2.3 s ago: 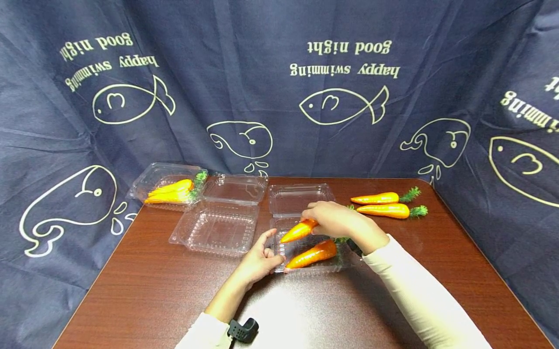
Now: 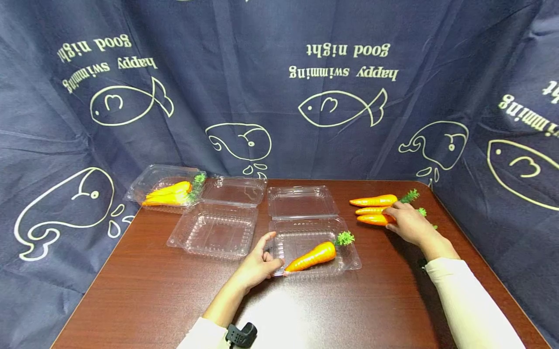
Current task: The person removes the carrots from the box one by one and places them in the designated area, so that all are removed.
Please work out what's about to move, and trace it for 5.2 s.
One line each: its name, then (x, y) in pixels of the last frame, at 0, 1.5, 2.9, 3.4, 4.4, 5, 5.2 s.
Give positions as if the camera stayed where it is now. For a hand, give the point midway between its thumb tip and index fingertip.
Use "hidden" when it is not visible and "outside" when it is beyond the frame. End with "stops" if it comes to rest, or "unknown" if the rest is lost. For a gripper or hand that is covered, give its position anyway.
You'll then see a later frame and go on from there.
orange toy carrot: (314, 257) (314, 257) (314, 257) (309, 259) (303, 259) (304, 253) (306, 251)
right hand: (391, 220) (380, 216) (314, 249) (314, 259) (312, 262) (312, 255) (312, 252)

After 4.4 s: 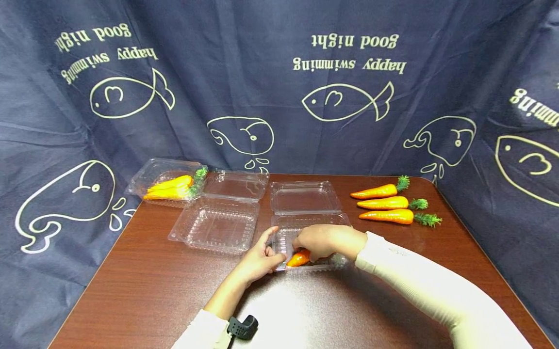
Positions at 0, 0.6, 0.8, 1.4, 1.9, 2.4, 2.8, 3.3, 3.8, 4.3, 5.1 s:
orange toy carrot: (306, 255) (307, 250) (309, 247) (318, 235) (347, 225) (368, 218) (379, 221) (387, 226) (387, 227) (388, 229) (399, 229)
right hand: (314, 258) (314, 251) (315, 248) (325, 238) (353, 227) (371, 219) (384, 222) (392, 227) (389, 228) (385, 228) (354, 222)

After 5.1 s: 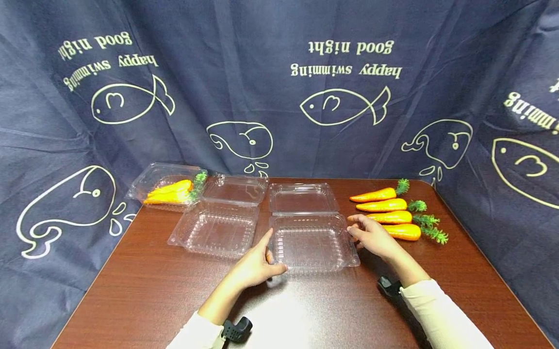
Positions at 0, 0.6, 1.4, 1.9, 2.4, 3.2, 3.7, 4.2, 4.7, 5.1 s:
open clear plastic clamshell box: (307, 222) (303, 218) (297, 211) (296, 210) (296, 211) (296, 214) stops
closed clear box of carrots: (168, 187) (168, 187) (168, 187) (168, 187) (168, 185) (166, 187) (165, 189) (165, 189) (161, 193) (159, 196)
left hand: (283, 248) (277, 245) (266, 239) (236, 222) (189, 189) (178, 193) (178, 194) (177, 195) (174, 199) (173, 201)
right hand: (352, 225) (346, 222) (338, 216) stops

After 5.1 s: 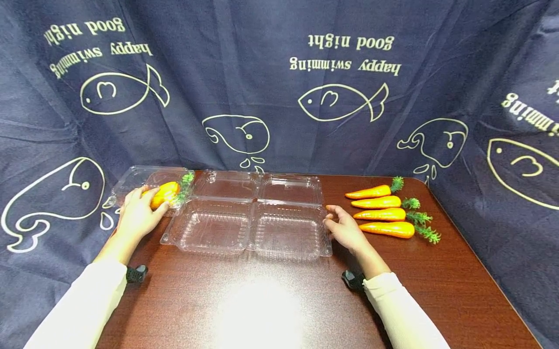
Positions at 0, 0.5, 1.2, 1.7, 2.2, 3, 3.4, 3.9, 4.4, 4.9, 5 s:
closed clear box of carrots: (152, 190) (152, 190) (151, 190) (152, 190) (151, 191) (142, 202) (138, 211) (130, 222) (126, 231) (123, 238) (123, 239)
left hand: (166, 196) (166, 197) (167, 199) (167, 199) (165, 198) (157, 212) (150, 223) (142, 236) (136, 247) (131, 253) (131, 254)
right hand: (331, 215) (302, 219) (243, 244) (263, 230) (331, 205) (331, 214) (330, 216) (331, 215) (335, 214) stops

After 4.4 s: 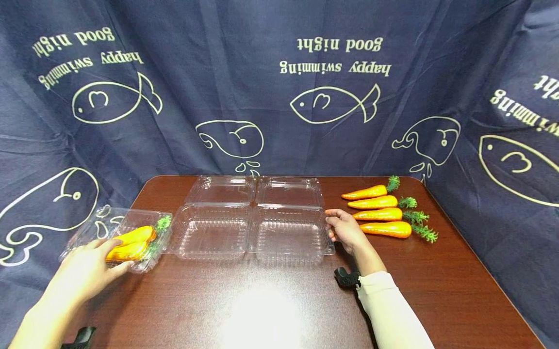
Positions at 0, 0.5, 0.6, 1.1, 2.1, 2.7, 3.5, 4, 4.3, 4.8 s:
closed clear box of carrots: (120, 239) (117, 247) (117, 247) (116, 247) (117, 247) (113, 249) (106, 259) stops
left hand: (130, 255) (126, 262) (125, 262) (125, 261) (126, 261) (124, 266) (134, 263) (172, 247) (184, 246) (191, 243)
right hand: (331, 216) (333, 217) (332, 218) (329, 219) (324, 220) (323, 218) (320, 216) stops

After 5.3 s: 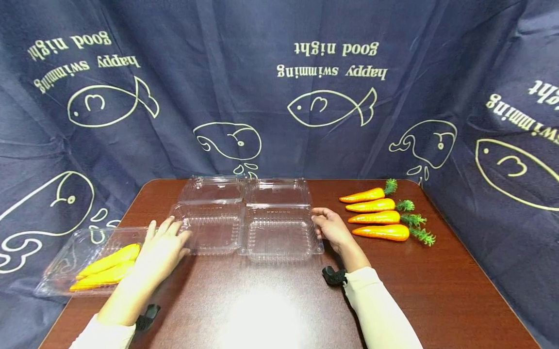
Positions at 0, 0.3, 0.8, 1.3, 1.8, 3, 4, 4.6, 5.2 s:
open clear plastic clamshell box: (278, 214) (278, 211) (278, 210) (278, 210) (270, 211) (239, 212) (215, 213) stops
open clear plastic clamshell box: (209, 210) (209, 211) (208, 212) (208, 212) (200, 213) (165, 214) (146, 218) stops
closed clear box of carrots: (99, 262) (99, 262) (100, 263) (90, 284) (92, 302) (209, 291) (235, 288) (261, 290) (291, 288)
left hand: (192, 245) (184, 244) (128, 263) (117, 289) (117, 313) (218, 310) (244, 311) (267, 314) (296, 313)
right hand: (317, 214) (316, 210) (317, 211) (317, 211) (310, 211) (276, 211) (256, 216) (295, 217) (321, 231)

